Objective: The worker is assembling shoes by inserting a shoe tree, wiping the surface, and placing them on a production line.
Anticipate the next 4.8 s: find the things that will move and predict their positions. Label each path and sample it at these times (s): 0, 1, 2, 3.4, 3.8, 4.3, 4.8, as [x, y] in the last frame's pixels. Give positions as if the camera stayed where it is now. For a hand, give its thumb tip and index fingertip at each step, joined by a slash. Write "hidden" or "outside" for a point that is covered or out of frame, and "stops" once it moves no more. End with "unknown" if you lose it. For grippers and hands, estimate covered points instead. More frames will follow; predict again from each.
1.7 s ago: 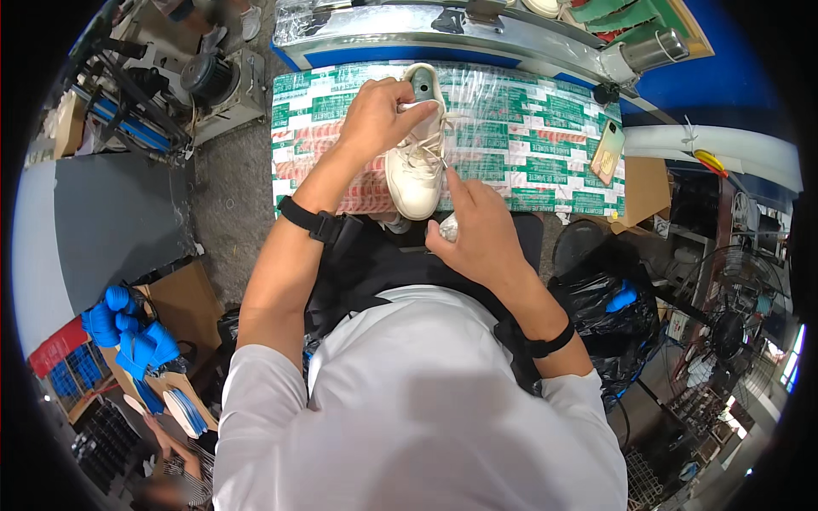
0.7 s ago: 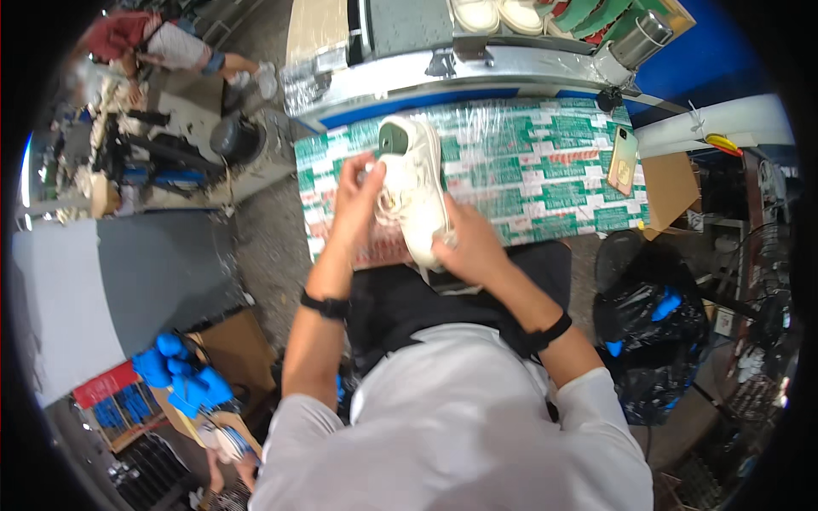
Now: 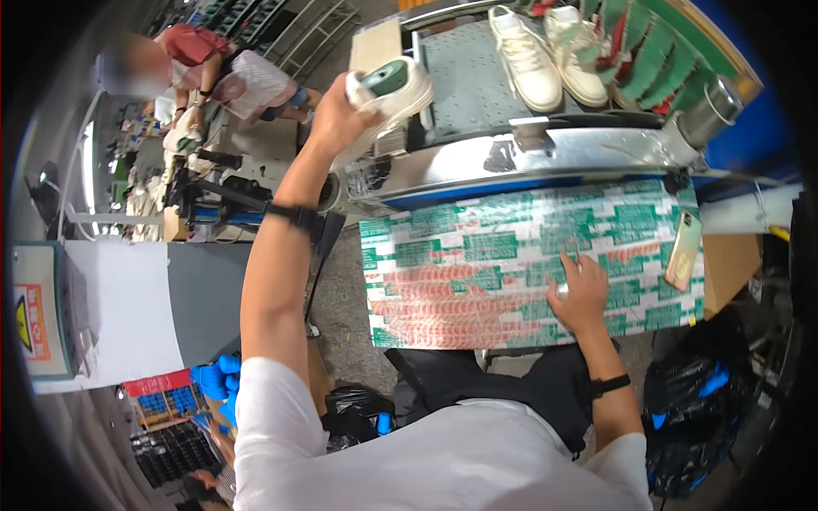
white sneaker with green last: [525, 60] [498, 38] [481, 287] [476, 301] [469, 298] stops
metal pick tool with wrapped handle: [564, 286] [557, 293] [517, 334] [506, 371] [531, 374] [502, 342] [487, 373]
left hand: [380, 121]/[361, 83] [493, 24]/[491, 31] [437, 284]/[436, 276] [481, 278]/[463, 270] [461, 275]/[452, 270] stops
right hand: [553, 283]/[562, 252] [550, 290]/[556, 266] [501, 342]/[519, 292] [493, 372]/[501, 328] [520, 372]/[526, 328] [488, 345]/[491, 299] [477, 375]/[481, 330]

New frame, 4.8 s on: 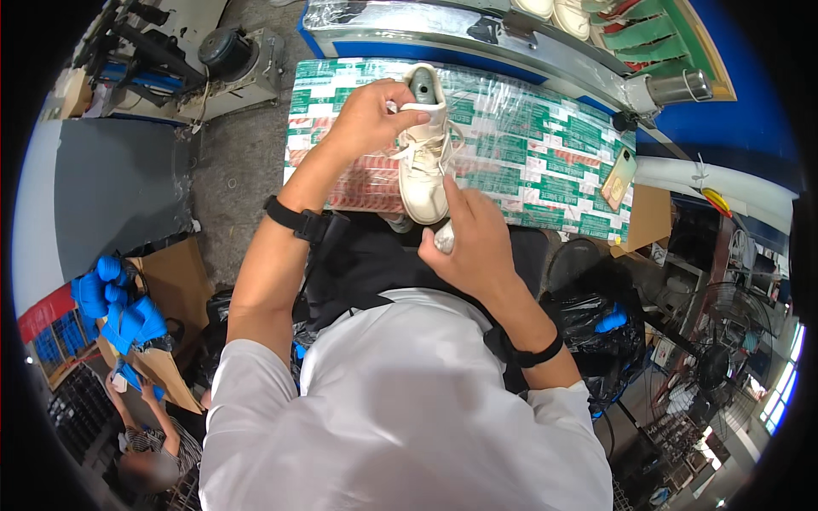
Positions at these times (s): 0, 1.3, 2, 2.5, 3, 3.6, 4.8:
white sneaker with green last: [423, 148] [354, 142] outside outside stops
white sneaker with green last: [533, 6] [533, 6] [533, 6] outside outside [440, 145] [445, 146]
metal pick tool with wrapped handle: [445, 231] [447, 182] [496, 181] [487, 174] [478, 167] hidden [469, 190]
left hand: [427, 117]/[411, 111] [364, 114]/[353, 103] outside outside [350, 4]/[353, 11] [417, 160]/[404, 137] [465, 120]/[441, 105]
right hand: [427, 236]/[447, 176] [435, 184]/[450, 143] [489, 173]/[501, 152] [467, 181]/[481, 158] [467, 169]/[483, 151] [489, 169]/[517, 143] [460, 198]/[485, 148]

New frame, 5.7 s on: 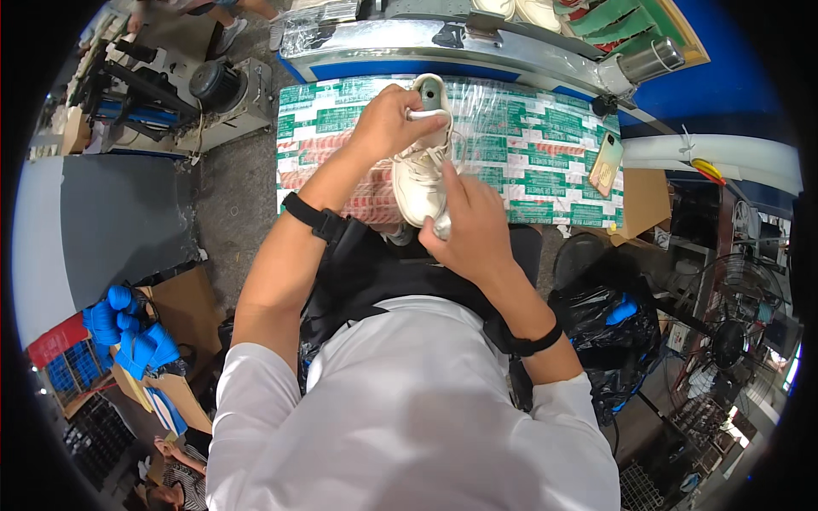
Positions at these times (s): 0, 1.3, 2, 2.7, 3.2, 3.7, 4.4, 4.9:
white sneaker with green last: [421, 158] [355, 77] outside stops
white sneaker with green last: [492, 6] [492, 6] [492, 6] outside [407, 152] [422, 152] [420, 154] [416, 148]
metal pick tool with wrapped handle: [442, 218] [485, 166] [480, 181] [476, 176] [478, 165] [454, 193] [463, 192] [457, 199]
left hand: [444, 125]/[417, 114] [357, 78]/[335, 52] outside outside [423, 171]/[394, 142] [420, 158]/[412, 149] [430, 162]/[422, 150] [419, 159]/[421, 146]
right hand: [430, 225]/[446, 170] [471, 165]/[483, 137] [473, 177]/[481, 153] [471, 173]/[480, 150] [473, 161]/[485, 137] [437, 203]/[461, 149] [444, 202]/[464, 153] [444, 213]/[463, 179]

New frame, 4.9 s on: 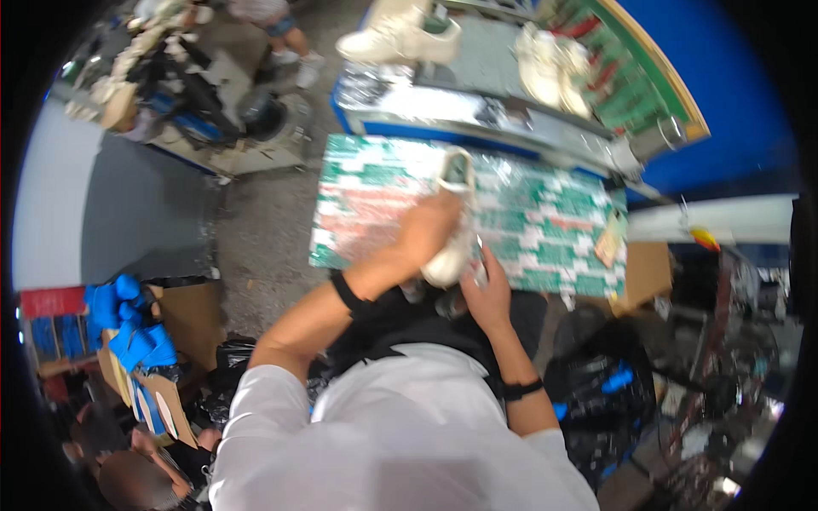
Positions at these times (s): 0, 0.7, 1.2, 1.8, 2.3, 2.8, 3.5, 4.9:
white sneaker with green last: [450, 215] [445, 221] [449, 214] [450, 214] [450, 224] [448, 224] [445, 220] [402, 47]
metal pick tool with wrapped handle: [479, 266] [469, 271] [439, 261] [454, 265] [491, 298] [458, 283] [460, 290] [496, 254]
left hand: [452, 226]/[456, 214] [392, 163]/[387, 162] [454, 200]/[461, 171] [455, 199]/[455, 170] [461, 196]/[451, 177] [463, 194]/[448, 173] [455, 194]/[435, 187] [459, 50]/[450, 14]
right hand: [466, 276]/[486, 248] [458, 288]/[486, 247] [432, 265]/[448, 217] [434, 268]/[459, 223] [477, 301]/[499, 260] [448, 284]/[469, 237] [442, 293]/[458, 246] [493, 252]/[504, 233]

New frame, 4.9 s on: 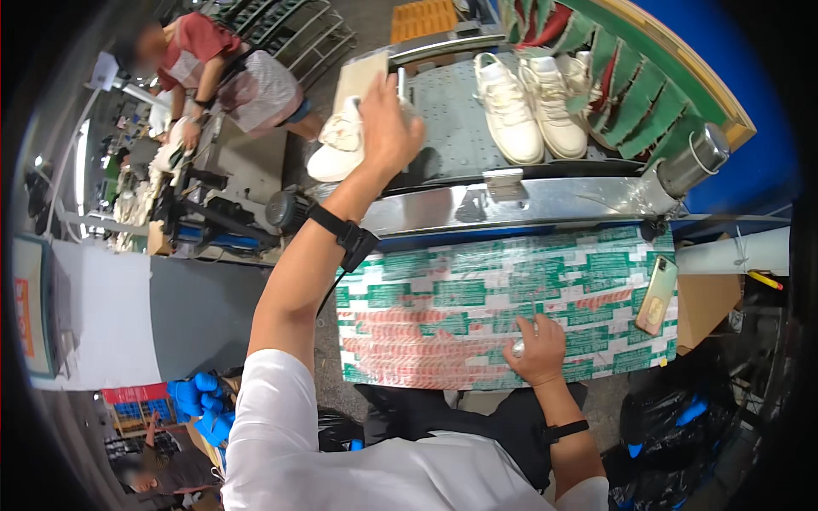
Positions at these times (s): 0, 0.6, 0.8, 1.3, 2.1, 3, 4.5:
white sneaker with green last: [507, 109] [512, 114] [492, 100] [444, 298] [447, 338] stops
metal pick tool with wrapped handle: [519, 344] [519, 352] [516, 349] [524, 342] [483, 379] [418, 406] [474, 385]
left hand: [422, 122]/[395, 83] [532, 111]/[483, 99] [498, 82]/[486, 88] [444, 305]/[433, 269] [422, 335]/[422, 331] [446, 317]/[454, 286] [449, 311]/[443, 300]
right hand: [516, 341]/[525, 320] [513, 349]/[519, 328] [511, 344]/[518, 324] [519, 340]/[526, 320] [470, 380]/[483, 350] [410, 417]/[403, 377] [463, 387]/[471, 344]

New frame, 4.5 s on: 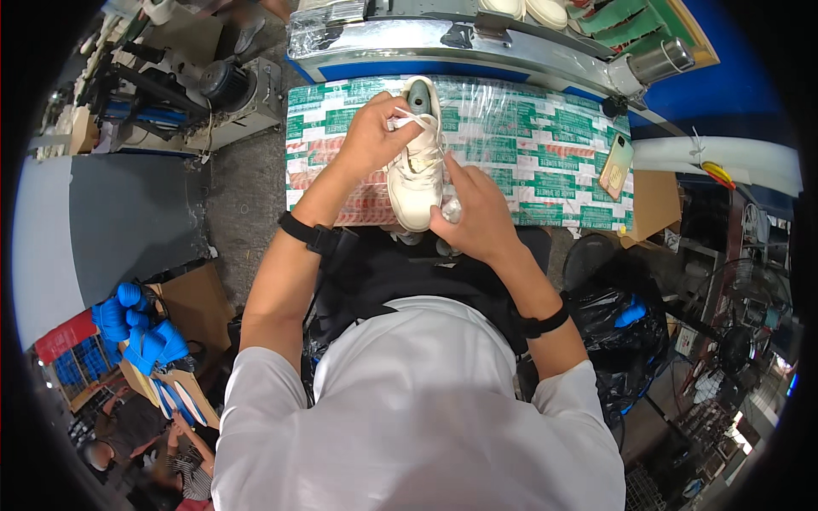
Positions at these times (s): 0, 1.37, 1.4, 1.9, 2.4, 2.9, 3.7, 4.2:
white sneaker with green last: [415, 160] [371, 154] [369, 153] outside outside stops
white sneaker with green last: [501, 6] [501, 6] [501, 6] [501, 6] outside outside [409, 165] [406, 154]
metal pick tool with wrapped handle: [451, 204] [418, 201] [421, 198] [474, 184] [467, 188] [463, 186] [445, 205] [406, 210]
left hand: [421, 126]/[414, 117] [368, 135]/[359, 128] [367, 133]/[358, 126] outside outside outside [383, 169]/[381, 159] [352, 143]/[346, 132]
right hand: [438, 210]/[449, 156] [399, 206]/[410, 162] [404, 203]/[415, 160] [465, 181]/[477, 152] [461, 182]/[470, 157] [460, 184]/[467, 160] [430, 213]/[446, 158] [399, 217]/[397, 158]

